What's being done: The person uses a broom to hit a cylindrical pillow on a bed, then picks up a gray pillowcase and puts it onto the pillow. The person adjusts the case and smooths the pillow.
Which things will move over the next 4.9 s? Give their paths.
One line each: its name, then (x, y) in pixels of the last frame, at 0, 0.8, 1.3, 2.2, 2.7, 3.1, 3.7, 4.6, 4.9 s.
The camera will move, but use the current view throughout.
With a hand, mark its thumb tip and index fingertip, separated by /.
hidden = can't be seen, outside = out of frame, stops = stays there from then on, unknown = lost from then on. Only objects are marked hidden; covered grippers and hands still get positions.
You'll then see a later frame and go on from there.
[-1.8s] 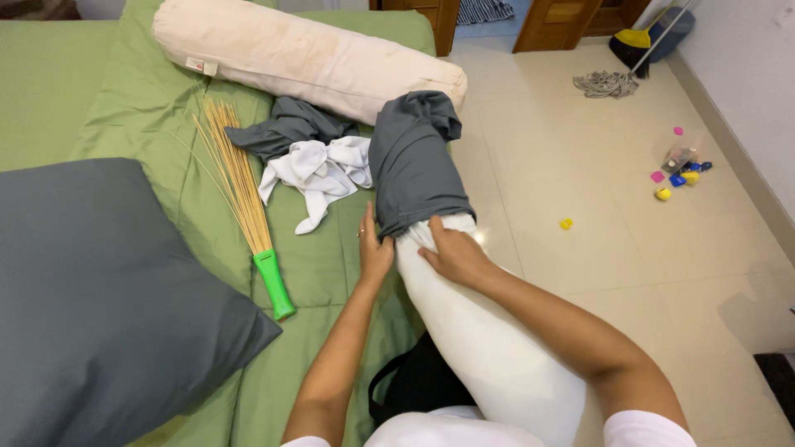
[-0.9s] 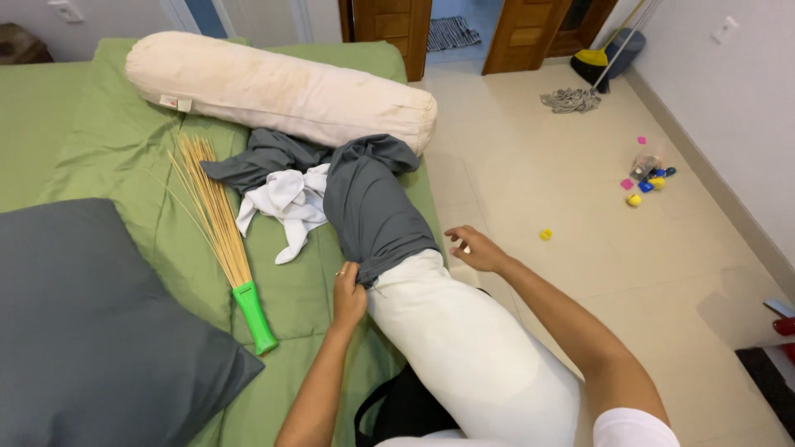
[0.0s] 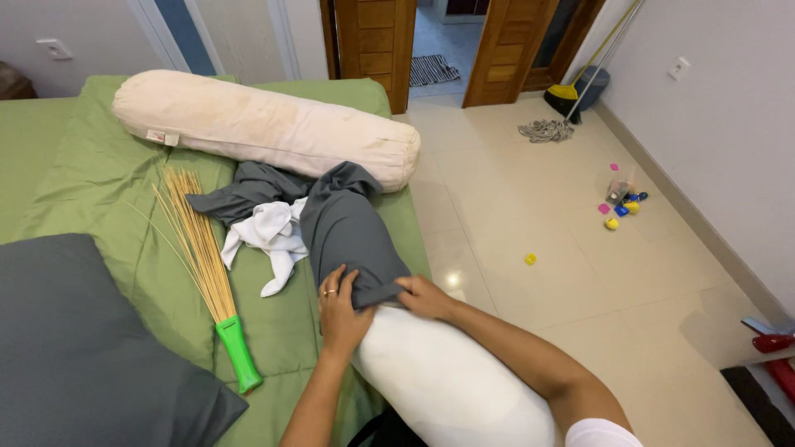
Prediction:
white cylindrical bolster pillow: (437, 372) (443, 373) (443, 384) (446, 391) (450, 395) (442, 401) (445, 377) (444, 380) (444, 387)
gray bolster pillowcase: (350, 233) (368, 238) (380, 239) (393, 259) (372, 254) (372, 267) (386, 251) (377, 249) (390, 259)
left hand: (373, 301)/(352, 270) (393, 304)/(389, 272) (387, 316)/(391, 303) (377, 317)/(374, 310) (402, 317)/(392, 320) (347, 303)/(346, 296) (357, 274)/(357, 272) (367, 279)/(365, 283) (353, 288)/(351, 270)
right hand: (401, 291)/(396, 294) (415, 294)/(407, 283) (420, 301)/(416, 285) (400, 321)/(405, 327) (419, 297)/(408, 274) (413, 315)/(398, 314) (415, 288)/(415, 252) (407, 279)/(404, 275) (406, 281)/(411, 287)

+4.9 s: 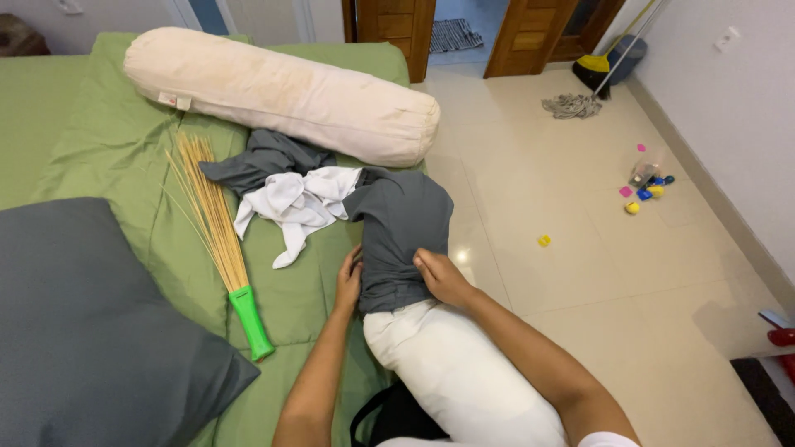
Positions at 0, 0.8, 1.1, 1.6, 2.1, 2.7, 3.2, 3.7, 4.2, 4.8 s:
white cylindrical bolster pillow: (450, 366) (466, 357) (460, 354) (462, 338) (481, 386) (453, 371) (443, 353) (448, 368) (449, 364) (450, 371)
gray bolster pillowcase: (401, 236) (390, 226) (395, 224) (377, 221) (391, 222) (361, 238) (357, 225) (369, 233) (364, 248) (397, 248)
left hand: (361, 263)/(360, 245) (417, 282)/(393, 276) (391, 265)/(383, 264) (373, 283)/(372, 272) (352, 245)/(346, 233) (357, 271)/(355, 275) (362, 266)/(338, 244) (372, 295)/(375, 281) (355, 275)/(353, 267) (364, 246)/(361, 248)
right hand: (417, 260)/(422, 266) (440, 242)/(445, 236) (430, 267)/(442, 272) (445, 261)/(449, 249) (395, 322)/(398, 308) (392, 258)/(388, 246) (380, 255)/(382, 255) (388, 281)/(402, 265) (397, 255)/(398, 251) (405, 260)/(417, 266)

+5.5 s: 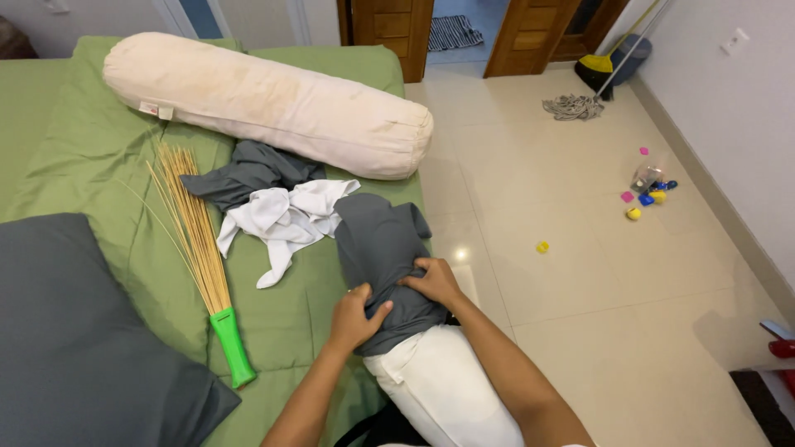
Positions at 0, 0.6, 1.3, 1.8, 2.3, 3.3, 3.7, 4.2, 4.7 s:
white cylindrical bolster pillow: (445, 385) (452, 416) (464, 430) (462, 434) (461, 432) (460, 434) (467, 424) (450, 438) (452, 438)
gray bolster pillowcase: (385, 267) (368, 285) (368, 296) (384, 293) (379, 296) (405, 293) (408, 294) (391, 307) (403, 307)
left hand: (388, 300)/(367, 299) (339, 247)/(339, 233) (323, 318)/(318, 303) (355, 302)/(355, 300) (389, 326)/(385, 332) (362, 280)/(361, 281) (394, 306)/(380, 307) (385, 290)/(379, 262) (381, 293)/(378, 295)
right hand: (398, 280)/(414, 273) (403, 329)/(412, 325) (378, 328)/(374, 304) (397, 289)/(399, 266) (405, 281)/(388, 267) (425, 294)/(437, 301) (435, 273)/(447, 279) (397, 298)/(399, 293) (404, 301)/(424, 310)

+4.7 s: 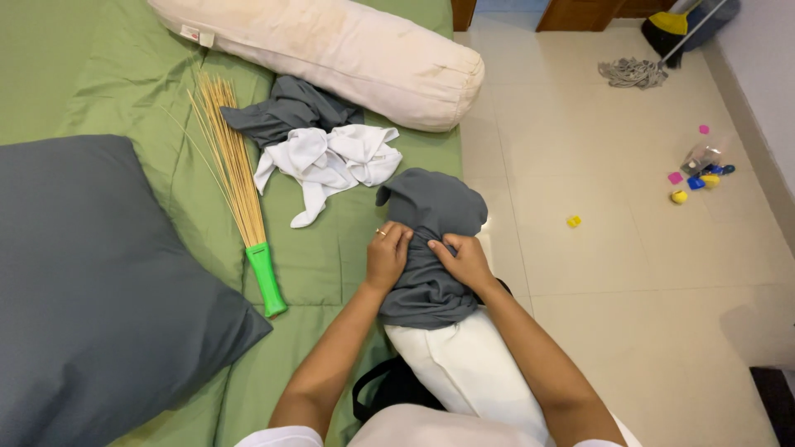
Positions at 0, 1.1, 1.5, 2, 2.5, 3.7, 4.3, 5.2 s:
white cylindrical bolster pillow: (462, 372) (456, 373) (458, 366) (465, 355) (491, 367) (501, 364) (512, 392) (498, 391)
gray bolster pillowcase: (430, 248) (407, 244) (405, 237) (402, 236) (409, 245) (427, 253) (411, 272) (400, 269)
left hand: (409, 231)/(406, 234) (396, 244)/(390, 245) (366, 238)/(364, 223) (393, 260)/(387, 271) (387, 274)/(369, 269) (396, 175)/(399, 179) (385, 176)/(381, 184) (343, 183)/(334, 189)
right hand: (431, 243)/(449, 254) (417, 253)/(423, 252) (419, 250)/(424, 222) (427, 247)/(431, 226) (469, 268)/(466, 255) (446, 241)/(450, 242) (440, 282)/(463, 290) (421, 331)/(428, 323)

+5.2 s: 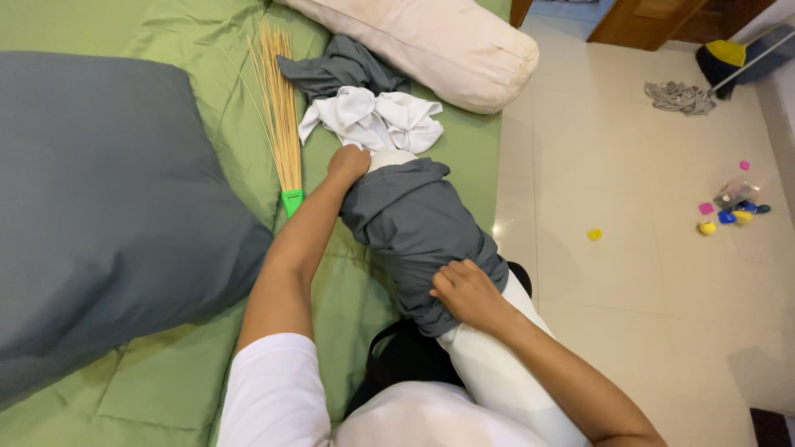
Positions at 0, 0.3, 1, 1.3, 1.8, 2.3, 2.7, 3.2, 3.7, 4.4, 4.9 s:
white cylindrical bolster pillow: (497, 366) (499, 380) (514, 373) (507, 364) (485, 365) (507, 388) (531, 382) (535, 372) (540, 346) (533, 367) (533, 369)
gray bolster pillowcase: (416, 238) (422, 239) (413, 267) (413, 237) (392, 256) (427, 263) (412, 277) (414, 275) (410, 248) (411, 262) (410, 259)
left hand: (369, 150)/(358, 156) (365, 149)/(356, 157) (352, 142)/(356, 158) (349, 129)/(363, 142) (361, 159)/(362, 172) (348, 143)/(348, 158) (330, 164)/(335, 167) (326, 152)/(325, 169) (325, 107)/(338, 133) (343, 137)/(337, 152) (316, 151)/(312, 157)
right hand: (432, 294)/(440, 286) (447, 318)/(464, 322) (485, 280)/(480, 258) (466, 288)/(478, 264) (452, 305)/(449, 295) (530, 377)/(528, 346) (485, 297)/(475, 276) (481, 291)/(499, 299) (454, 331)/(480, 332) (480, 297)/(470, 275) (495, 312)/(487, 263)

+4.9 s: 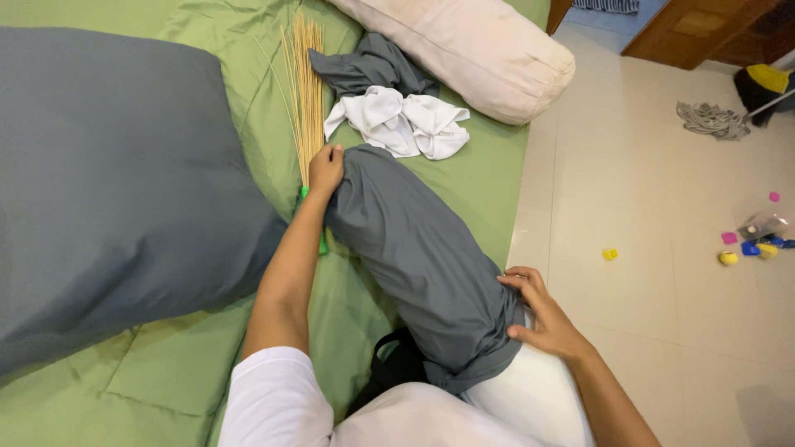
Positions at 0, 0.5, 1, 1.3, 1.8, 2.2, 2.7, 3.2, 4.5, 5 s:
white cylindrical bolster pillow: (534, 395) (512, 361) (435, 262) (432, 282) (421, 329) (426, 325) (441, 318) (447, 321) (417, 375) (416, 332)
gray bolster pillowcase: (422, 267) (415, 234) (510, 55) (477, 119) (470, 160) (491, 183) (495, 174) (499, 178) (441, 225) (438, 182)
left hand: (341, 147)/(336, 153) (382, 255)/(400, 251) (407, 180)/(396, 136) (427, 207)/(418, 188) (410, 227)/(406, 223) (429, 225)/(429, 210) (416, 225)/(421, 219) (407, 277)/(411, 258) (376, 313)/(368, 309) (367, 273)/(372, 259)
right hand: (503, 333)/(501, 282) (495, 272)/(506, 262) (527, 149)/(525, 145) (507, 202)/(522, 191) (448, 278)/(455, 275) (484, 309)/(487, 307) (540, 251)/(545, 251) (527, 302)/(540, 305) (493, 352)/(486, 342) (454, 286)/(481, 248)

